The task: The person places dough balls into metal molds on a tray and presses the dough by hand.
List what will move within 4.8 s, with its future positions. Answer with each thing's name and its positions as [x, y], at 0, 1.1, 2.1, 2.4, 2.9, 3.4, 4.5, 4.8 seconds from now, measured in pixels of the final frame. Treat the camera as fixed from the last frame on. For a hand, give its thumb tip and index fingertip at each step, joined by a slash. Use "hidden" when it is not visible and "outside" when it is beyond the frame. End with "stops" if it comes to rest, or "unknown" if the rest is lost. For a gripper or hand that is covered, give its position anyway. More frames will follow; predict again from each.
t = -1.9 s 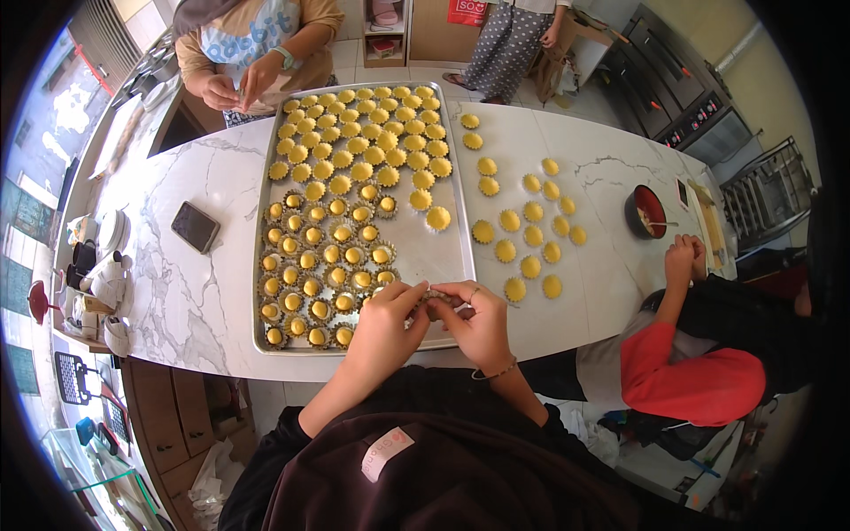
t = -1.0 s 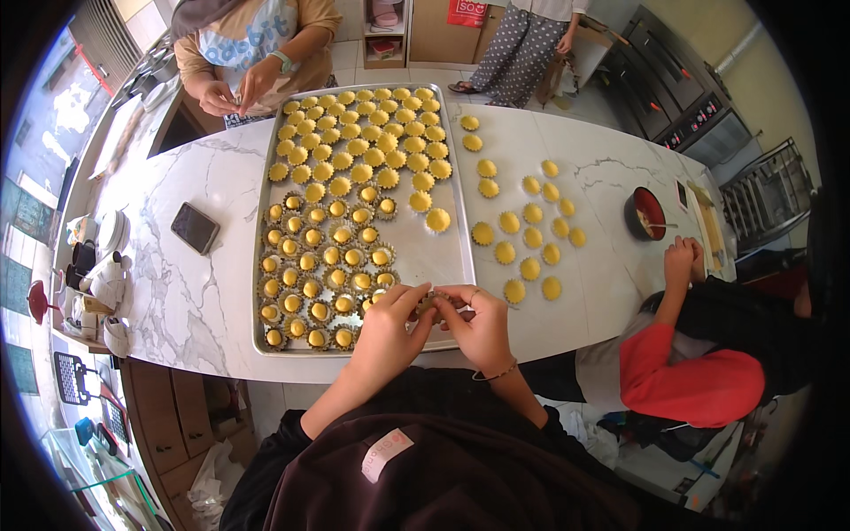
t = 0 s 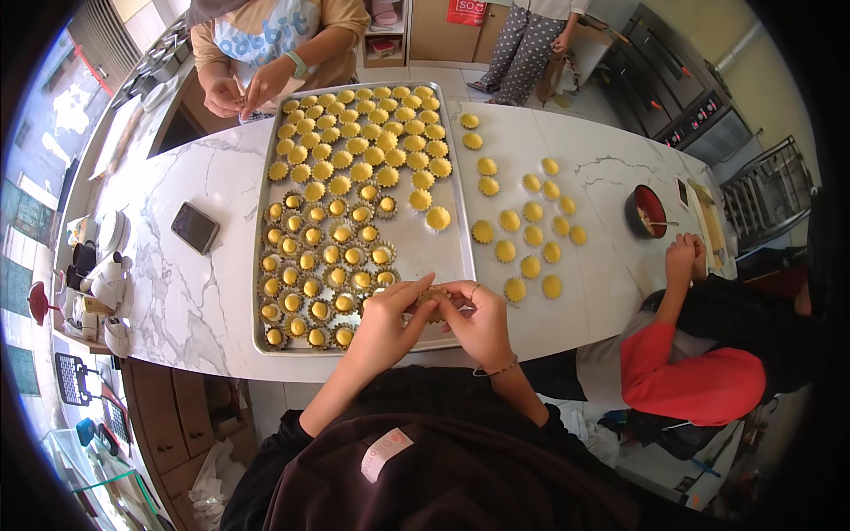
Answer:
fluted metal tart mold with yellow dough: [436, 304] [437, 300] [436, 308] [435, 309] [433, 310] [431, 307] [460, 298] [501, 326]
left hand: [428, 306]/[430, 277] [427, 301]/[430, 284] [425, 307]/[428, 290] [425, 309]/[431, 290] [428, 313]/[432, 289] [424, 309]/[424, 287] [402, 284]/[409, 274] [390, 289]/[393, 276]
right hand: [436, 298]/[437, 288] [445, 294]/[444, 285] [438, 303]/[439, 291] [438, 306]/[440, 292] [435, 305]/[440, 294] [437, 304]/[438, 293] [468, 289]/[455, 288] [507, 317]/[495, 317]

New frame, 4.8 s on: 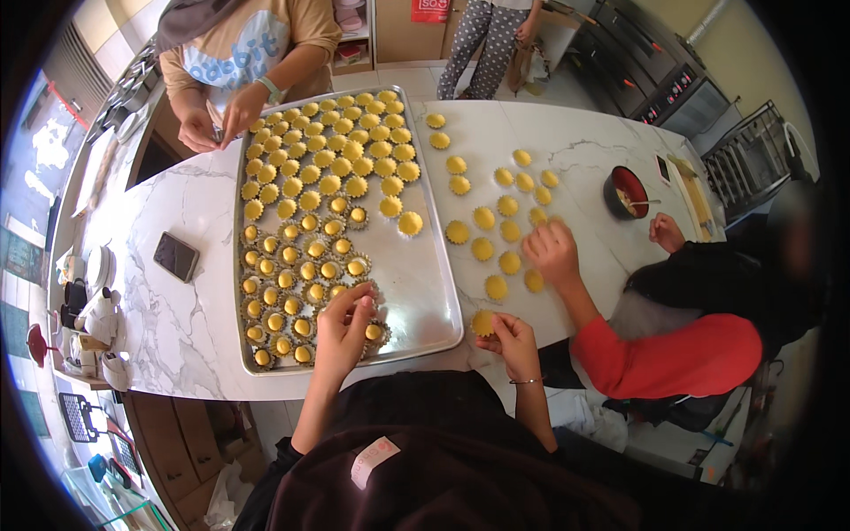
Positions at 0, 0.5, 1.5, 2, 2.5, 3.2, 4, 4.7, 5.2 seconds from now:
fluted metal tart mold with yellow dough: hidden hidden [387, 359] [355, 378] [338, 363] [349, 353] [392, 332] [381, 327] [382, 328]
left hand: [366, 299]/[370, 286] [353, 304]/[350, 287] [357, 363]/[353, 345] [351, 380]/[347, 366] [331, 368]/[333, 355] [345, 358]/[345, 343] [391, 340]/[389, 321] [382, 333]/[378, 312] [379, 334]/[377, 311]
right hand: [490, 314]/[479, 315] [498, 331]/[509, 309] [392, 375]/[384, 326] [353, 397]/[343, 349] [339, 370]/[337, 345] [352, 357]/[354, 337] [396, 333]/[393, 319] [390, 326]/[388, 310] [388, 326]/[390, 312]

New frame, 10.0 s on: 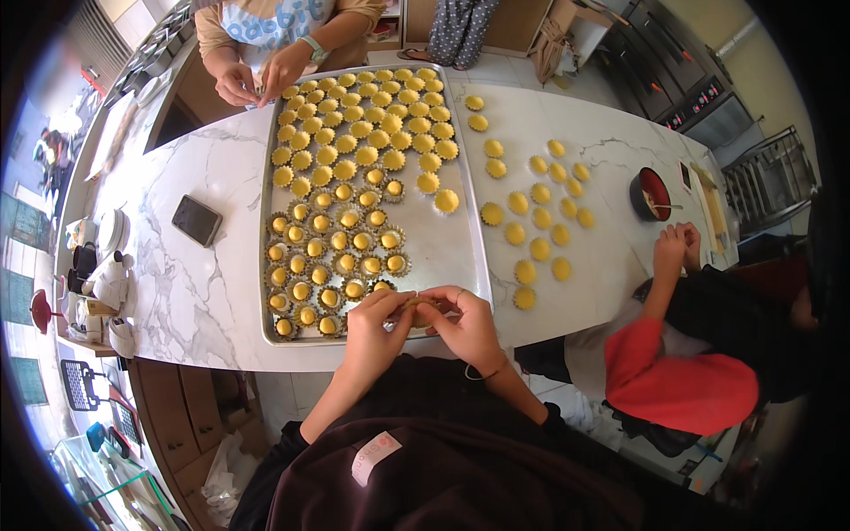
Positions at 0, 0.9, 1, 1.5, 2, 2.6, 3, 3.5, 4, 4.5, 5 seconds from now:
fluted metal tart mold with yellow dough: [418, 311] [443, 300] [444, 299] [437, 304] [435, 295] [433, 294] [435, 294] [437, 295] [431, 298] stops
left hand: [411, 311]/[414, 292] [437, 306]/[438, 282] [439, 306]/[440, 283] [430, 303]/[430, 283] [433, 305]/[430, 277] [428, 300]/[425, 274] [425, 299]/[425, 276] [430, 301]/[433, 277] [427, 301]/[427, 278] stops
right hand: [422, 305]/[423, 295] [445, 297]/[446, 286] [446, 297]/[446, 285] [442, 296]/[442, 286] [442, 292]/[441, 283] [438, 291]/[441, 283] [438, 289]/[441, 284] [441, 289]/[443, 280] [438, 298]/[438, 286] stops

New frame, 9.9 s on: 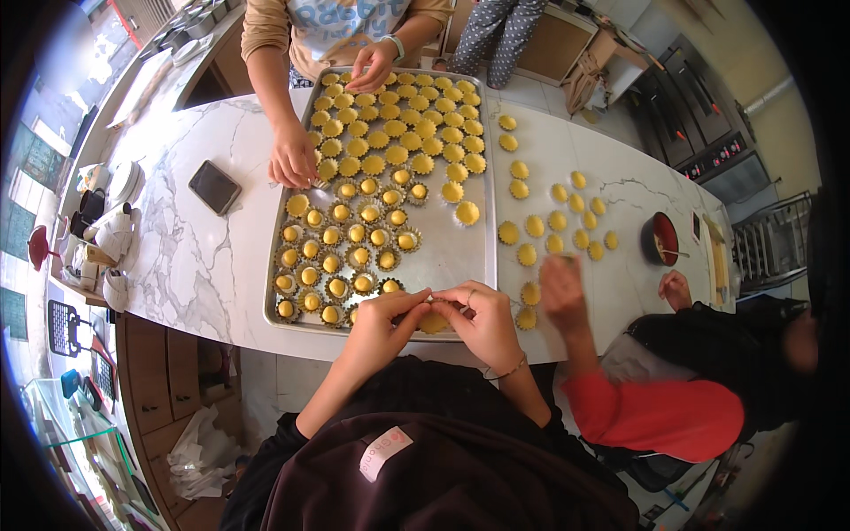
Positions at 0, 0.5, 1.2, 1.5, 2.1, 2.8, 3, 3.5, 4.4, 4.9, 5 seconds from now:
fluted metal tart mold with yellow dough: [433, 316] [433, 315] [428, 310] [428, 309] [424, 304] [423, 301] [428, 305] [432, 308] [432, 308] [436, 311] [436, 304]
right hand: [436, 306]/[438, 294] [438, 302]/[434, 297] [444, 307]/[434, 293] [445, 302]/[441, 293] [453, 302]/[442, 299] [463, 309]/[443, 288] [460, 308]/[438, 285] [451, 309]/[428, 287] [443, 309]/[435, 285] [439, 292]/[436, 289] [443, 288]/[437, 288]

